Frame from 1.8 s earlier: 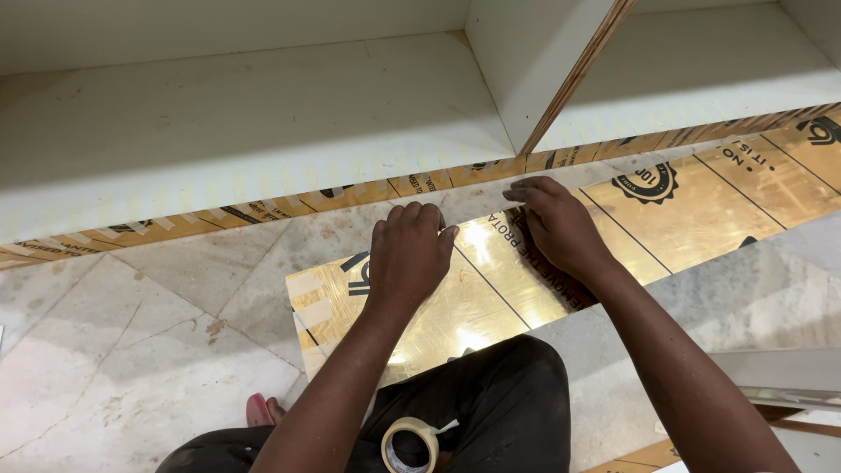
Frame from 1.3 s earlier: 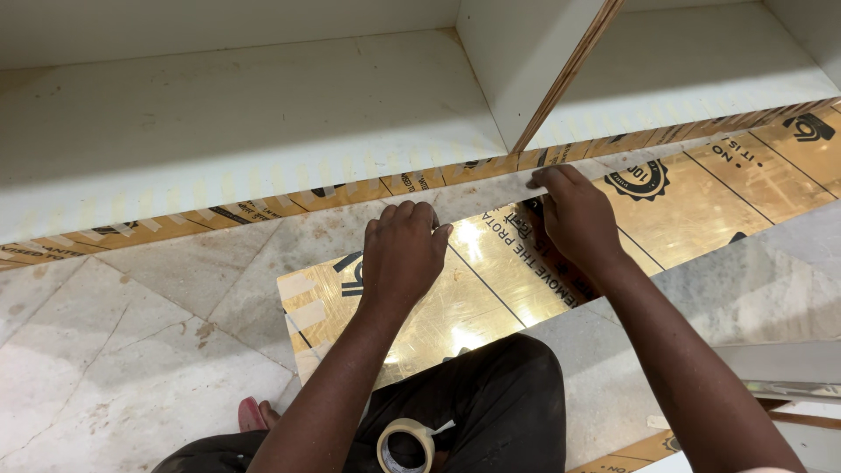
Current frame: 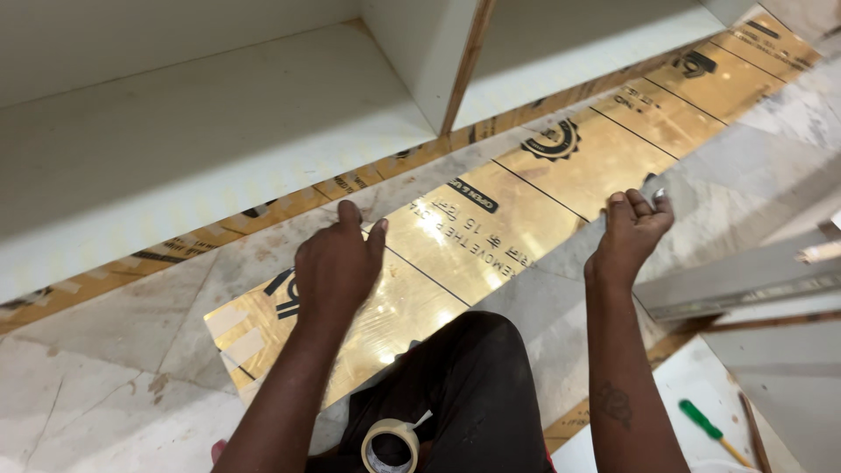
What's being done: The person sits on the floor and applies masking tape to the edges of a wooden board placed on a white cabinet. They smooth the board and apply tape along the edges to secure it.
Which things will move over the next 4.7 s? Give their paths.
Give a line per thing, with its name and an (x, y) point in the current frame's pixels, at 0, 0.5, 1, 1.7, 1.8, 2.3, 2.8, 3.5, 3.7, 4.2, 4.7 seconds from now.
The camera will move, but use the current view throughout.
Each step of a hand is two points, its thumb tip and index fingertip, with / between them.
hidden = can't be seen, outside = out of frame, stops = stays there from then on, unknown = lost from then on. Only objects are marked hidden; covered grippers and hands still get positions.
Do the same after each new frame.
long board with gold protective film: (559, 177) (557, 172) (470, 197) (382, 270) (357, 272) (410, 230) (428, 227) stops
left hand: (384, 226)/(355, 224) (391, 223)/(357, 214) (260, 251)/(215, 241) (360, 248)/(332, 198) (425, 210)/(399, 173) (555, 151)/(521, 131) (558, 158)/(523, 139) stops
right hand: (617, 190)/(667, 179) (589, 182)/(593, 185) (498, 226)/(492, 225) (506, 299)/(504, 291) (580, 251)/(567, 252) (628, 186)/(633, 189) (629, 175)/(638, 182) (627, 176)/(644, 186) stops

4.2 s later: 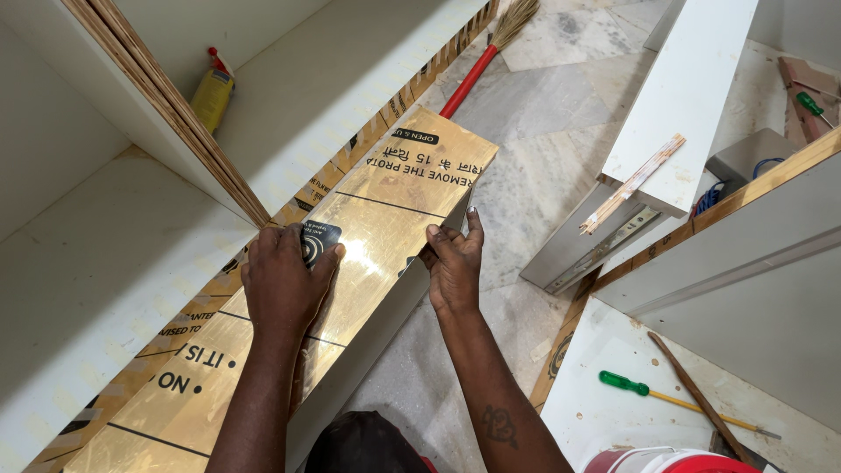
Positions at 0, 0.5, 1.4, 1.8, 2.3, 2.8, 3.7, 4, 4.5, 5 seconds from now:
long board with gold protective film: (200, 417) (199, 417) (193, 417) (180, 415) (186, 412) (185, 406) (189, 398) (201, 388) (205, 386) (178, 434)
left hand: (342, 250)/(300, 235) (342, 251)/(300, 235) (338, 251)/(299, 233) (335, 248)/(295, 230) (333, 248)/(291, 228) (333, 244)/(291, 224) (367, 260)/(358, 226) (369, 258)/(362, 220) (371, 255)/(360, 216) (346, 255)/(325, 235)
right hand: (431, 228)/(471, 214) (432, 229)/(474, 213) (430, 223)/(481, 201) (491, 211)/(459, 199) (471, 151)/(515, 152) (474, 150)/(521, 149) (325, 195)/(325, 145) (355, 149)/(361, 98) (396, 110)/(406, 62) (363, 186)/(377, 136)

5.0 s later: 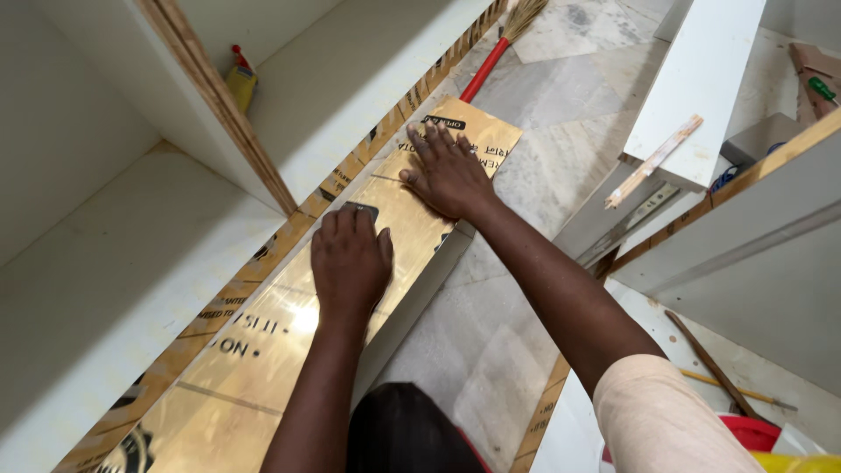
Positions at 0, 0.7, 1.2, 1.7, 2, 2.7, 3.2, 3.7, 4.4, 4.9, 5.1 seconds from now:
long board with gold protective film: (236, 401) (230, 430) outside outside outside outside outside outside outside outside outside
left hand: (389, 235)/(368, 218) (353, 350)/(312, 308) outside outside outside outside outside outside outside outside outside
right hand: (401, 173)/(413, 126) (413, 210)/(425, 167) unknown

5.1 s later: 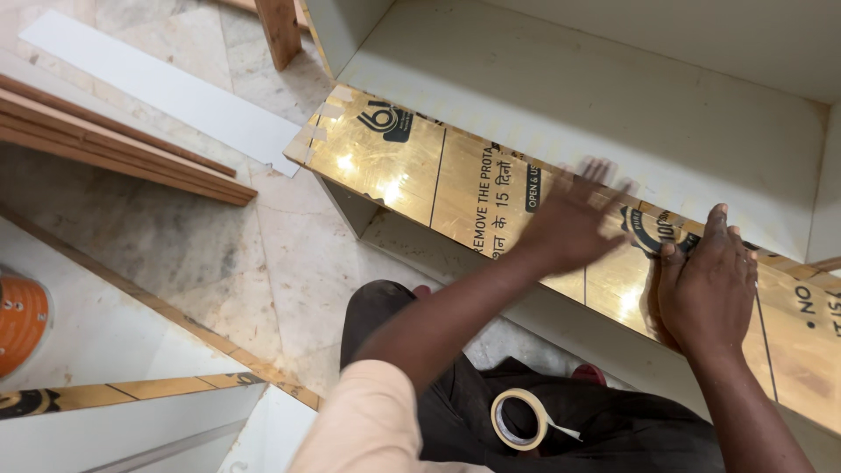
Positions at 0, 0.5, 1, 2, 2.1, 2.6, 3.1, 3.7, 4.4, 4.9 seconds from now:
long board with gold protective film: (647, 273) (654, 275) (657, 265) (677, 276) (681, 274) (717, 282) (797, 301) outside outside outside
left hand: (626, 235)/(624, 179) (355, 111)/(332, 69) (502, 165)/(482, 107) (645, 223)/(639, 169) (645, 224)/(640, 168) (712, 259)/(731, 207) outside outside outside outside
right hand: (670, 246)/(722, 212) (674, 252)/(723, 219) (671, 237)/(730, 200) (795, 228)/outside outside outside outside outside outside outside

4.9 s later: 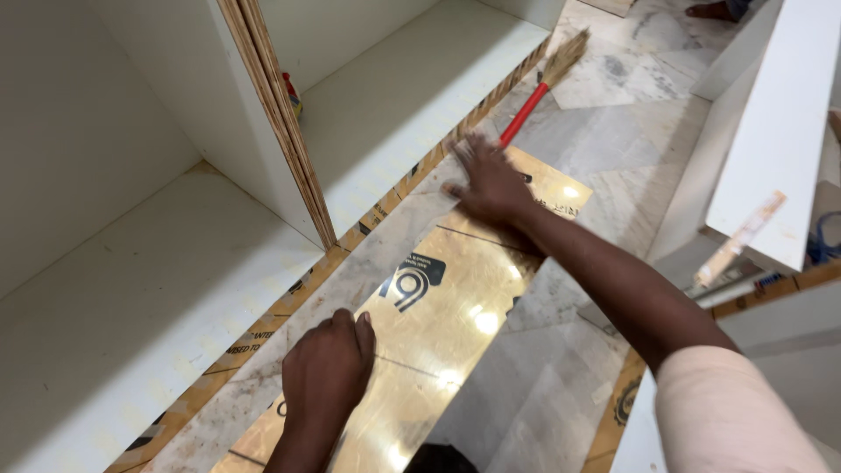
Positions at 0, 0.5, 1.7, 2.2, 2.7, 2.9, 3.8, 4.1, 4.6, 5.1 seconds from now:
long board with gold protective film: (368, 414) (375, 403) (353, 426) (352, 424) (335, 436) (330, 446) (330, 444) (335, 439) (343, 418) (332, 439)
left hand: (366, 320)/(349, 342) (354, 335)/(337, 353) (419, 364)/(413, 311) (417, 373)/(411, 317) (423, 364)/(415, 313) (421, 365)/(411, 314) (416, 360)/(406, 322) (411, 365)/(382, 371) (408, 353)/(382, 365) (402, 354)/(374, 369)
right hand: (443, 187)/(453, 138) (478, 164)/(488, 119) (502, 155)/(519, 111) (480, 210)/(486, 166) (499, 185)/(511, 141) (463, 230)/(469, 184) (485, 208)/(496, 164) (408, 327)/(392, 272) (504, 164)/(519, 123) (420, 309)/(419, 245)

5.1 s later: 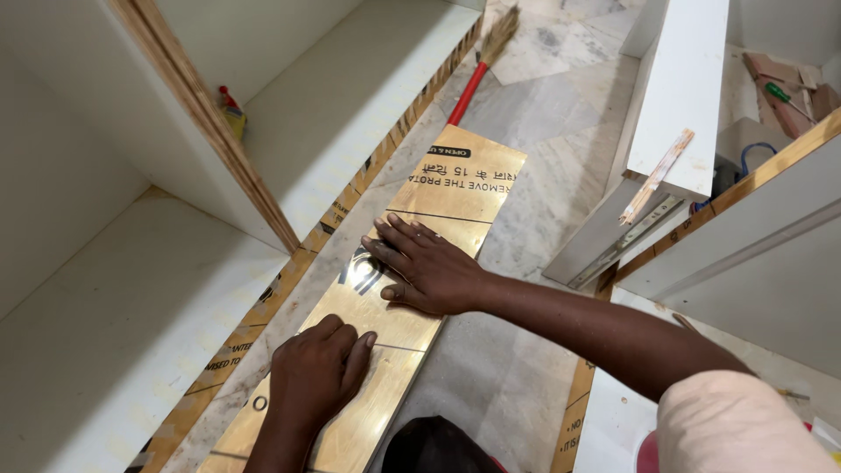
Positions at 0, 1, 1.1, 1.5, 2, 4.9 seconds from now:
long board with gold protective film: (315, 427) (312, 423) (310, 425) (313, 428) (270, 463) outside
left hand: (370, 336)/(346, 355) (382, 348)/(348, 364) (384, 348)/(349, 363) (383, 348)/(351, 364) (387, 340)/(361, 327) outside
right hand: (384, 293)/(374, 234) (419, 234)/(413, 178) (479, 153)/(502, 103) (382, 276)/(366, 231) (424, 192)/(429, 153) (408, 229)/(418, 198)

